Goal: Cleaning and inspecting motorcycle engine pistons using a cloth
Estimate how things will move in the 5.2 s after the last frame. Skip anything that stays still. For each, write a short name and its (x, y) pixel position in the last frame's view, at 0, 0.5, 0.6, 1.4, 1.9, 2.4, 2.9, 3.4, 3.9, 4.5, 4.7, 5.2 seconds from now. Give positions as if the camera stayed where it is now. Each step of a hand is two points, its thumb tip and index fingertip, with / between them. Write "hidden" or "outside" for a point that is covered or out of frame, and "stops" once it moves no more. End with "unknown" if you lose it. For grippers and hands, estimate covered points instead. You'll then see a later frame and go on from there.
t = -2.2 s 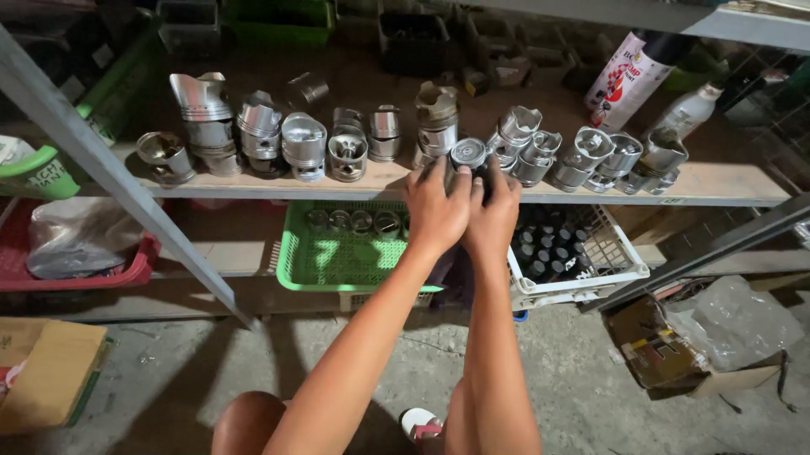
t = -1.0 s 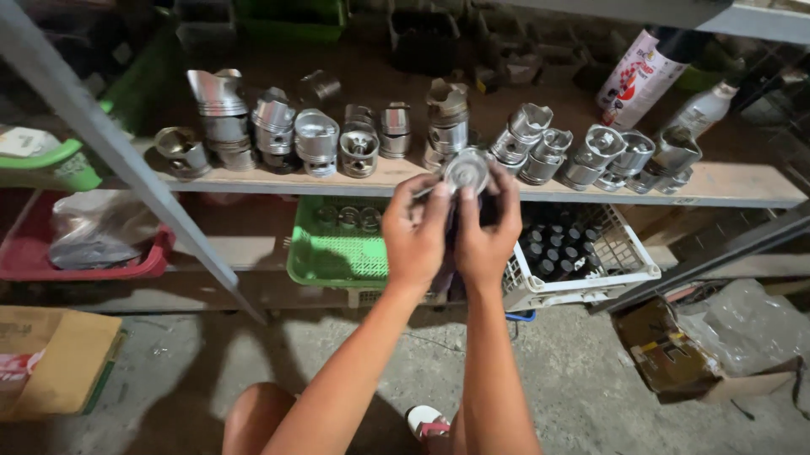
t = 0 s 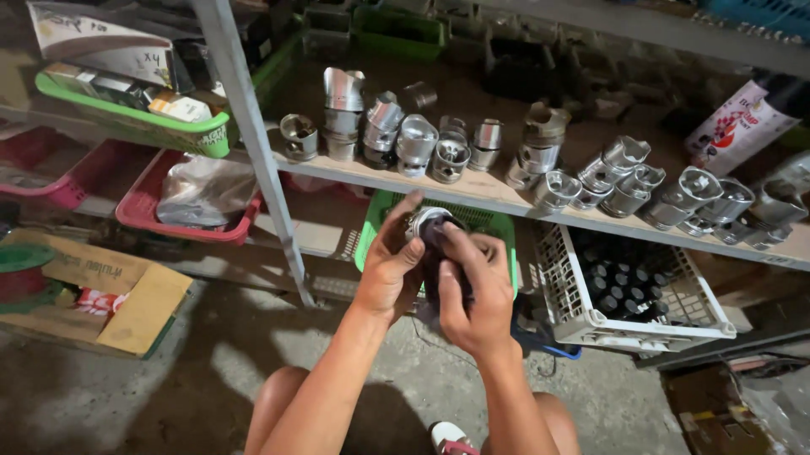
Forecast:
small silver piston: (427, 224) (433, 233) (432, 231) (441, 243) (441, 248) (444, 243) (454, 247) (457, 250) (442, 241) (446, 250) (440, 248) (439, 237)
dark purple cloth: (439, 268) (421, 302) (423, 302) (433, 307) (443, 298) (434, 313) (438, 302) (433, 310) (447, 299) (452, 322) (457, 325) (447, 311)
left hand: (423, 242)/(421, 202) (444, 254)/(443, 208) (438, 249)/(443, 205) (431, 244)/(454, 222) (439, 246)/(458, 225) (423, 234)/(449, 218) (442, 237)/(460, 227) (454, 241)/(469, 232) (418, 229)/(447, 215) (429, 232)/(448, 225) (425, 231)/(444, 221) (410, 228)/(438, 208)
right hand: (446, 260)/(443, 228) (461, 241)/(478, 213) (459, 242)/(472, 215) (453, 263)/(479, 218) (462, 258)/(494, 214) (437, 264)/(460, 225) (437, 267)/(444, 234) (448, 271)/(453, 245) (464, 252)/(455, 233) (462, 263)/(462, 238) (452, 269)/(459, 234) (445, 265)/(456, 228)

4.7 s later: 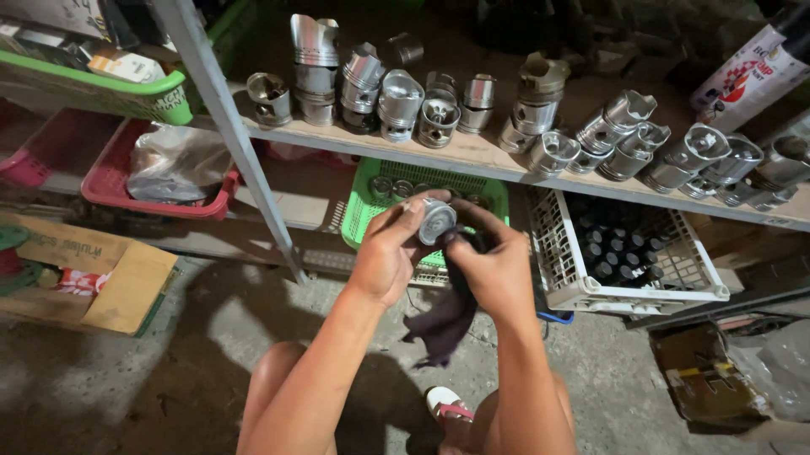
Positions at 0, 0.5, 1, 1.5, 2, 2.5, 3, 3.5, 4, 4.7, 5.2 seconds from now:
small silver piston: (434, 221) (433, 209) (446, 218) (445, 220) (447, 222) (453, 227) (452, 234) (449, 235) (448, 236) (440, 227) (441, 225)
dark purple cloth: (453, 303) (442, 289) (447, 296) (444, 290) (448, 295) (457, 295) (458, 288) (468, 285) (468, 286) (457, 296) (468, 271)
left hand: (417, 203)/(438, 191) (400, 200)/(432, 177) (420, 211)/(446, 189) (429, 214)/(455, 189) (429, 222)/(454, 192) (437, 227)/(459, 199) (439, 227)/(466, 211) (441, 217)/(464, 210) (438, 216)/(458, 208) (420, 209)/(445, 199) (457, 249)/(437, 189)
right hand: (448, 243)/(455, 205) (440, 239)/(451, 198) (447, 228)/(452, 194) (463, 223)/(458, 201) (467, 228)/(455, 197) (473, 228)/(464, 202) (464, 233)/(475, 192) (456, 238)/(481, 187) (464, 234)/(486, 188) (442, 250)/(459, 195) (493, 228)/(489, 219)

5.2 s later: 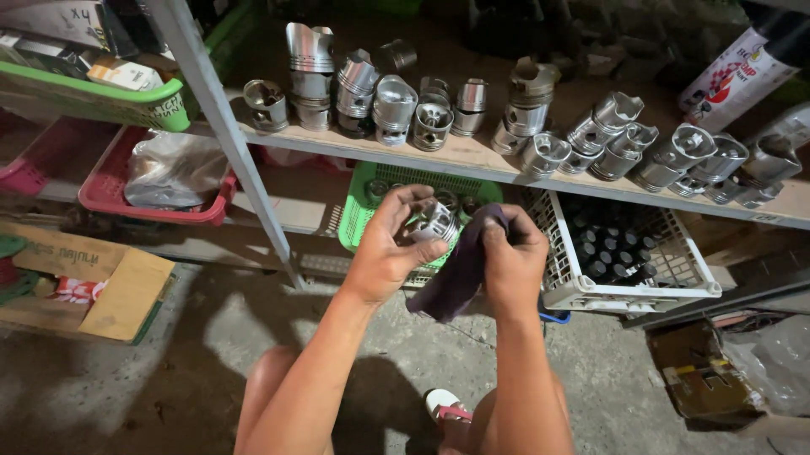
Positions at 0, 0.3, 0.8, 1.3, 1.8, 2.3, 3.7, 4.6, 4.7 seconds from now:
small silver piston: (433, 225) (433, 216) (434, 226) (440, 212) (447, 214) (438, 214) (409, 199) (429, 210) (432, 214)
dark purple cloth: (461, 270) (440, 297) (431, 288) (442, 286) (440, 285) (444, 287) (447, 253) (438, 280) (440, 275)
left hand: (449, 249)/(428, 191) (448, 252)/(436, 194) (446, 268)/(440, 199) (433, 225)/(444, 185) (449, 232)/(447, 189) (456, 231)/(437, 182) (431, 213)/(400, 169) (445, 228)/(423, 188) (449, 231)/(426, 194)
right hand: (484, 228)/(480, 219) (445, 241)/(446, 198) (460, 225)/(444, 196) (460, 226)/(460, 191) (475, 222)/(456, 190) (462, 217)/(476, 243) (457, 228)/(464, 199) (454, 224)/(457, 212) (464, 218)/(463, 214)

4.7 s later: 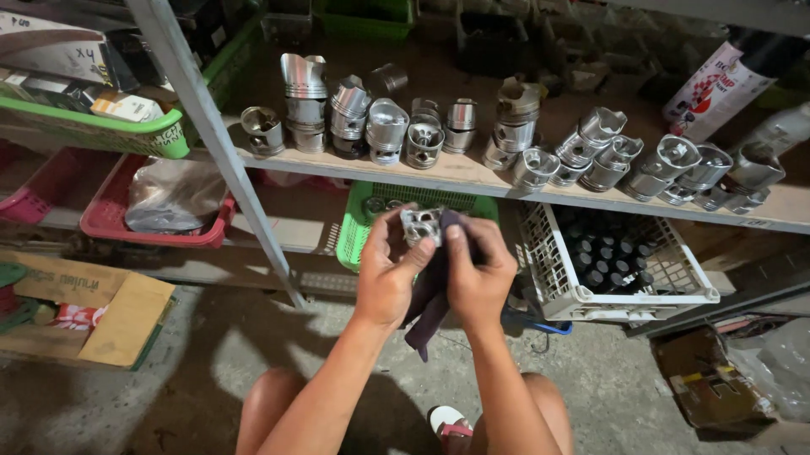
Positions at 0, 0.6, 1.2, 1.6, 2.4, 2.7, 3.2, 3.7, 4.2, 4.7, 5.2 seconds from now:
small silver piston: (421, 226) (418, 225) (424, 224) (406, 237) (391, 237) (399, 244) (392, 247) (388, 246) (395, 243) (395, 247) (398, 249)
dark purple cloth: (432, 286) (424, 292) (427, 283) (415, 295) (400, 303) (408, 301) (403, 305) (398, 311) (400, 313) (404, 308) (407, 308)
left hand: (438, 243)/(415, 207) (433, 244)/(411, 206) (428, 237)/(424, 206) (386, 216)/(407, 218) (363, 214)/(400, 212) (369, 213)/(406, 213) (371, 198)/(399, 225) (368, 205)/(400, 227) (370, 213)/(406, 225) (375, 216)/(402, 229) (370, 208)/(400, 222)
right hand: (452, 230)/(452, 226) (438, 229)/(444, 234) (455, 218)/(448, 225) (427, 228)/(424, 227) (409, 239)/(410, 245) (423, 234)/(420, 241) (412, 240)/(412, 242) (407, 247)/(410, 248) (401, 246)/(406, 249) (410, 238)/(415, 243) (423, 236)/(420, 242)

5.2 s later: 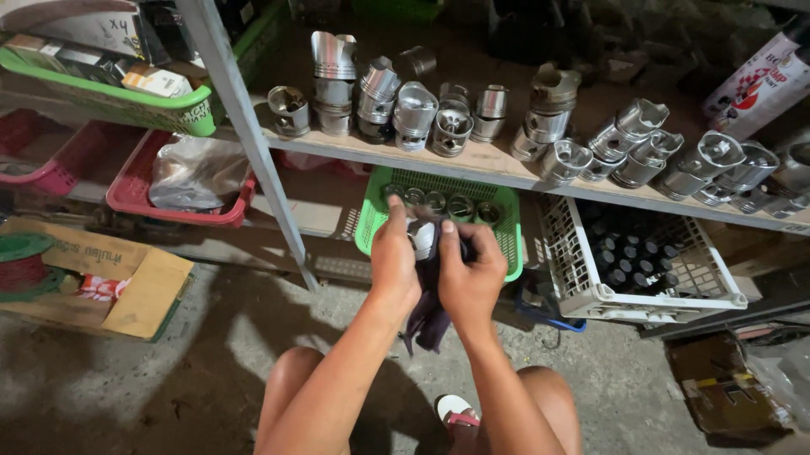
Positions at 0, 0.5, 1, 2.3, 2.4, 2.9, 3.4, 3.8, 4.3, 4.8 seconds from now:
small silver piston: (421, 238) (413, 227) (407, 229) (426, 235) (421, 231) (409, 230) (413, 241) (423, 243) (422, 225) (417, 234)
dark purple cloth: (429, 297) (421, 301) (415, 312) (431, 296) (427, 290) (418, 298) (433, 304) (434, 300) (417, 295) (427, 293)
left hand: (396, 194)/(425, 210) (382, 192)/(423, 214) (375, 201)/(418, 209) (404, 192)/(436, 211) (397, 192)/(428, 209) (383, 201)/(418, 213) (396, 207)/(413, 220) (408, 207)/(424, 218) (396, 201)/(423, 214) (397, 192)/(428, 213)
right hand: (449, 225)/(446, 232) (418, 237)/(422, 238) (423, 231)/(426, 237) (446, 226)/(447, 230) (437, 232)/(442, 238) (421, 239)/(424, 246) (433, 227)/(433, 232) (440, 223)/(438, 221) (417, 239)/(417, 235) (432, 228)/(433, 216)

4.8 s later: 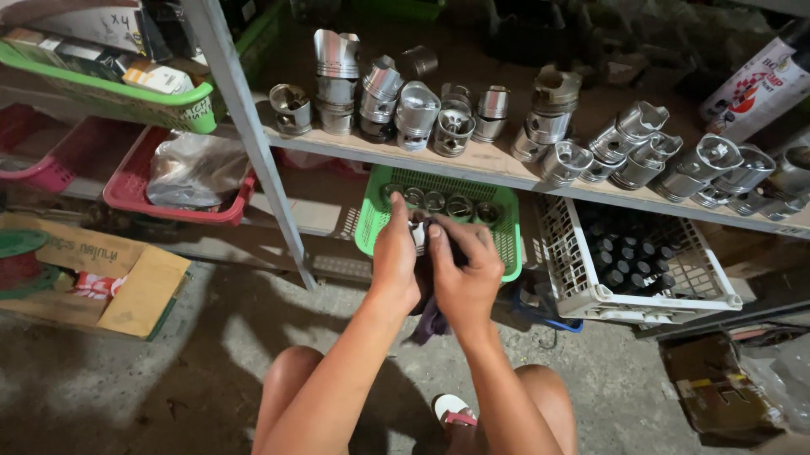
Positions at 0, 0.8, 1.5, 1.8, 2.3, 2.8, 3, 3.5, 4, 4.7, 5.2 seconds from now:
small silver piston: (418, 234) (410, 234) (415, 237) (412, 228) (414, 238) (414, 219) (424, 221) (423, 214) (436, 220) stops
dark purple cloth: (428, 293) (420, 299) (424, 303) (416, 302) (422, 301) (440, 291) (439, 301) (452, 290) (466, 291) (444, 306) (470, 286)
left hand: (398, 193)/(428, 213) (394, 208)/(420, 220) (395, 203)/(422, 215) (374, 191)/(423, 209) (385, 195)/(429, 214) (385, 192)/(421, 201) (393, 193)/(434, 201) (464, 236)/(418, 189) (455, 228)/(448, 203) (430, 229)/(442, 190) (424, 204)/(442, 188)
right hand: (433, 229)/(434, 216) (426, 233)/(426, 236) (435, 229)/(435, 234) (423, 240)/(425, 241) (438, 227)/(440, 235) (464, 220)/(460, 217) (449, 221)/(452, 218) (505, 221)/(498, 216) (467, 234)/(478, 229) (446, 248)/(439, 225) (480, 241)/(473, 230)

